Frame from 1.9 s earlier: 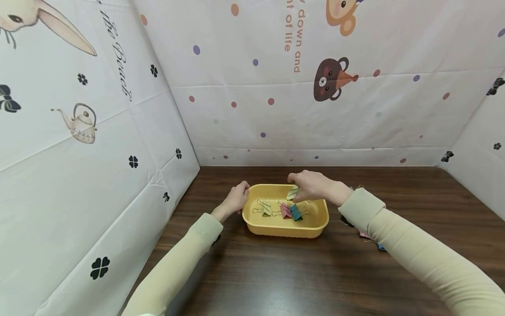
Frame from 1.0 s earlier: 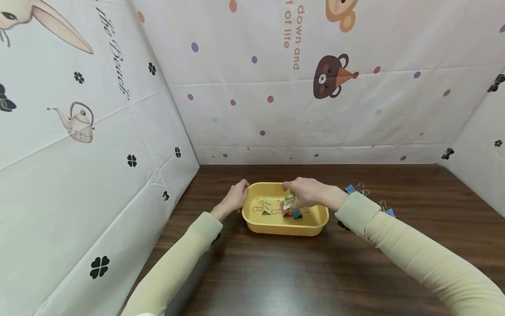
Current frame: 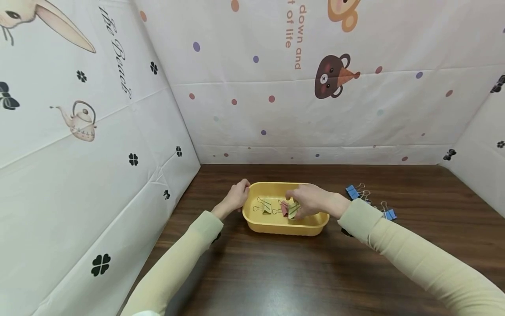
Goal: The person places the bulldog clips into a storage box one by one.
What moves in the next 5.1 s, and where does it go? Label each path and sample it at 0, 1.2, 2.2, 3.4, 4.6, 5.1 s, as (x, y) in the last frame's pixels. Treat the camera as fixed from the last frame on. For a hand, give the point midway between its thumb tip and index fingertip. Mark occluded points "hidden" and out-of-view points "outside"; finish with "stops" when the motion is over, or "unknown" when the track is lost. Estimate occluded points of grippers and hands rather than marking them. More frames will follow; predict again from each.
blue binder clip: hidden (357, 217) (357, 217) (353, 213) (347, 208) (339, 201)
right hand: (293, 212) (333, 183) (352, 209) (351, 207) (351, 209) (343, 205)

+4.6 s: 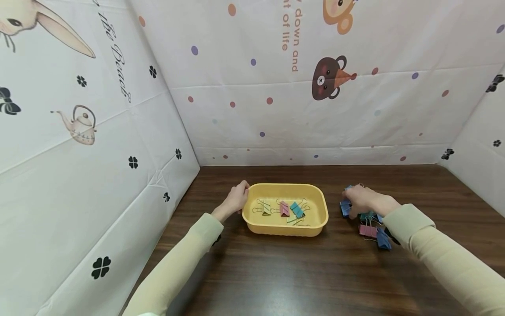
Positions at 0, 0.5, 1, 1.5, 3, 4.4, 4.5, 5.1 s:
blue binder clip: (346, 208) (338, 201) (337, 196) (342, 195) (328, 185) (308, 189) (308, 190) (297, 193)
right hand: (349, 209) (341, 205) (341, 200) (344, 198) (331, 189) (311, 192) (310, 193) (301, 196)

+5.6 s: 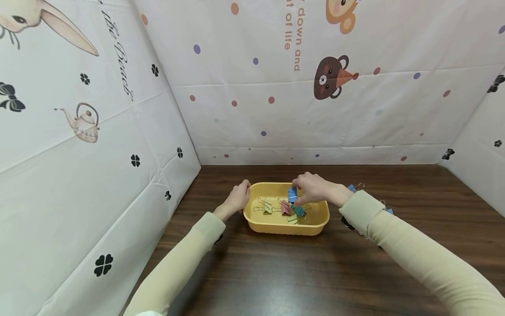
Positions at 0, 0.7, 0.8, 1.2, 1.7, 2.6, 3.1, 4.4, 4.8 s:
blue binder clip: (293, 196) (284, 201) (284, 202) (280, 205) (277, 207) (275, 211) (272, 218) stops
right hand: (295, 198) (287, 205) (286, 206) (283, 210) (280, 211) (277, 214) (282, 204) (345, 203) (352, 207)

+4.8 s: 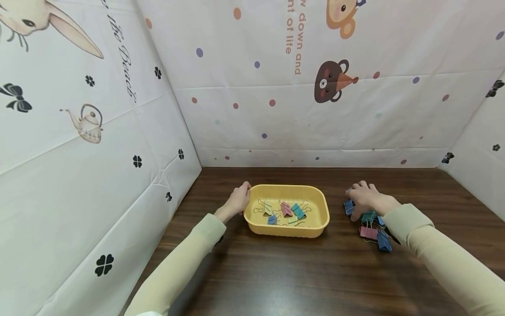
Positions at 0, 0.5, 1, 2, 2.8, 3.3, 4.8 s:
blue binder clip: (349, 208) (349, 207) (347, 207) (337, 198) (328, 189) (319, 187) (295, 199)
right hand: (352, 210) (353, 210) (351, 208) (340, 199) (332, 191) (323, 189) (297, 201)

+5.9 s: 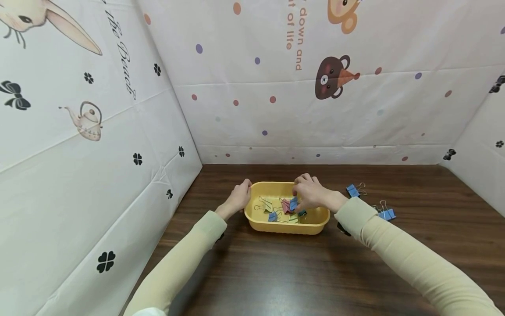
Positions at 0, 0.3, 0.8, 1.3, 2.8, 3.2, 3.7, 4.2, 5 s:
blue binder clip: (353, 190) (353, 190) (353, 190) (353, 190) (354, 196) (354, 196) (351, 194) (346, 189) (336, 185)
right hand: (296, 206) (297, 203) (315, 185) (346, 187) (358, 193) (358, 194) (353, 194) (347, 188) (336, 185)

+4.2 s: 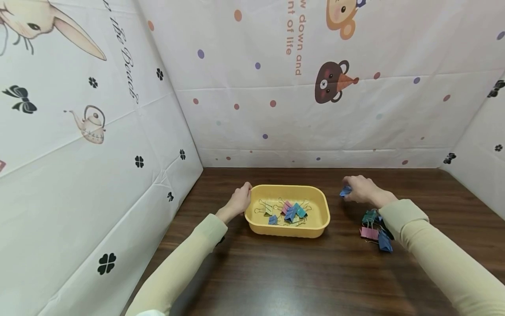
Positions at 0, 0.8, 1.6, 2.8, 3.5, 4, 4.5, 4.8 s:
blue binder clip: (346, 191) (336, 187) (321, 186) (309, 202) (306, 216) stops
right hand: (347, 191) (336, 188) (322, 187) (308, 204) (309, 206) (331, 199) unknown

